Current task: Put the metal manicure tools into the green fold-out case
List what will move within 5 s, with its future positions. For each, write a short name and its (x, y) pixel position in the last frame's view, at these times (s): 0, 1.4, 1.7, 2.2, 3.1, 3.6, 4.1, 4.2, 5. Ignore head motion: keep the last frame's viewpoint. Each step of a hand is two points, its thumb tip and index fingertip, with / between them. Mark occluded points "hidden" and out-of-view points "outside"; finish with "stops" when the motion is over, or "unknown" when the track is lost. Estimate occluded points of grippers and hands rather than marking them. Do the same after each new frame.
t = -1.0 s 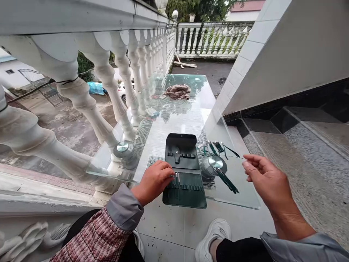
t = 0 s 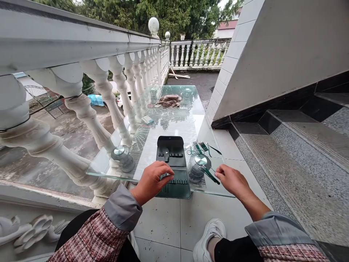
green manicure tool with flat silver tip: hidden hidden hidden (211, 172) (176, 172) (176, 172) (176, 178) stops
left hand: (172, 176)/(173, 177) (168, 173)/(168, 175) (168, 173)/(168, 175) (169, 173)/(168, 175) (164, 188)/(164, 181) stops
right hand: (217, 174)/(218, 178) (210, 171)/(210, 175) (210, 171)/(210, 174) (209, 165)/(206, 166) (177, 168)/(177, 169) (177, 169)/(175, 164) (177, 170)/(175, 169) (179, 171)/(176, 168) (184, 169)/(179, 168)

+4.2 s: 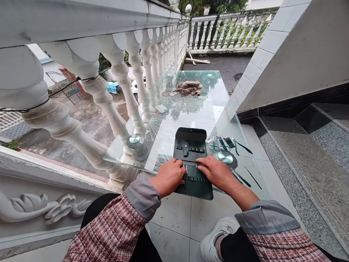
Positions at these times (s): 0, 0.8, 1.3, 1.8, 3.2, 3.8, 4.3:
metal nail file with green handle: hidden hidden (242, 177) (241, 175) (245, 169) (204, 174) (217, 165)
left hand: (182, 182)/(182, 175) (182, 183)/(182, 175) (184, 181)/(186, 174) (186, 182)/(186, 177) (187, 184)/(186, 179) (201, 181)/(197, 181) (198, 176)/(196, 179)
right hand: (200, 166)/(196, 162) (207, 164)/(201, 163) (253, 170)/(251, 169) (246, 177)/(248, 182) (247, 176)/(243, 174) (203, 179)/(207, 181) (212, 171)/(213, 175)

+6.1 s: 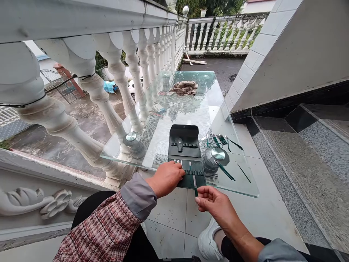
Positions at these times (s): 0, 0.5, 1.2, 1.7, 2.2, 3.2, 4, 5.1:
metal nail file with green handle: (195, 185) (196, 184) (194, 177) (194, 175) (194, 175) (194, 174) (190, 187) (197, 183)
right hand: (195, 197)/(198, 192) (199, 194)/(199, 195) (194, 188)/(199, 189) (195, 184)/(199, 187) (196, 186)/(199, 186) (195, 184)/(200, 191) (187, 201)/(193, 208) (198, 192)/(200, 201)

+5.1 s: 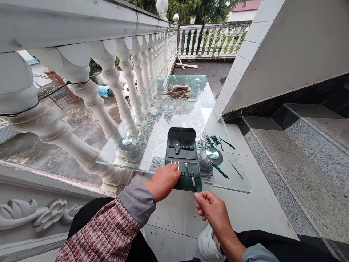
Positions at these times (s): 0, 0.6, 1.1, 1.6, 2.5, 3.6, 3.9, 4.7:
metal nail file with green handle: (194, 184) (192, 176) (192, 171) stops
slim green manicure pick: hidden hidden (218, 170) (218, 168) (221, 162) (206, 176) (199, 179) (198, 179)
left hand: (173, 180)/(175, 179) (173, 180)/(175, 179) (174, 179)/(175, 179) (178, 177)/(177, 176) (177, 160)/(179, 161) (176, 162)/(178, 162) (177, 162)/(178, 163) (180, 168)/(178, 168)
right hand: (194, 192)/(197, 201) (194, 185)/(202, 193) (208, 178)/(212, 180) (222, 169)/(223, 172) (224, 164)/(226, 169) (208, 177)/(207, 178) (201, 184)/(202, 185) (200, 189)/(201, 184)

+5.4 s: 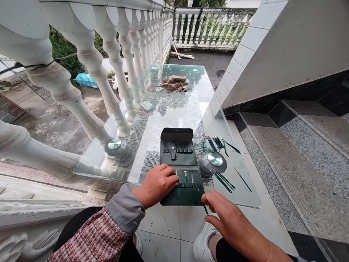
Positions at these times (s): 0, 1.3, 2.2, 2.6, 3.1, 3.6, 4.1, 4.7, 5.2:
slim green manicure pick: (203, 199) (197, 187) stops
green cuticle pusher with silver tip: hidden (224, 181) (224, 181) (221, 177) (221, 176) (222, 176) (226, 184) (207, 200) (206, 199)
right hand: (213, 215)/(204, 208) (204, 202)/(204, 199) (230, 180)/(229, 183) (225, 182)/(227, 185) (227, 182)/(227, 187) (228, 181)/(228, 186) (224, 181)/(226, 189) (217, 200)/(219, 208) (214, 203)/(212, 209)

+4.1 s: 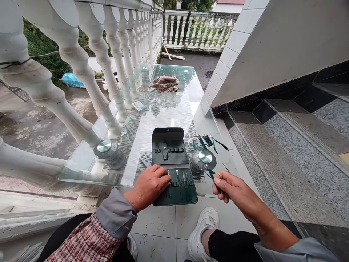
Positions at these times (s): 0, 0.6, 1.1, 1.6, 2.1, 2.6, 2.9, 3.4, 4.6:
green cuticle pusher with silver tip: (215, 181) (198, 198) (197, 197) (200, 197) (198, 196) (196, 194) (195, 194) (197, 196) (193, 187)
right hand: (213, 178)/(215, 186) (207, 198)/(209, 205) (204, 200)/(203, 206) (206, 201)/(202, 197) (202, 201)/(198, 199) (200, 199)/(195, 195) (196, 202)/(192, 196) (198, 208)/(194, 195) (196, 201)/(196, 194)

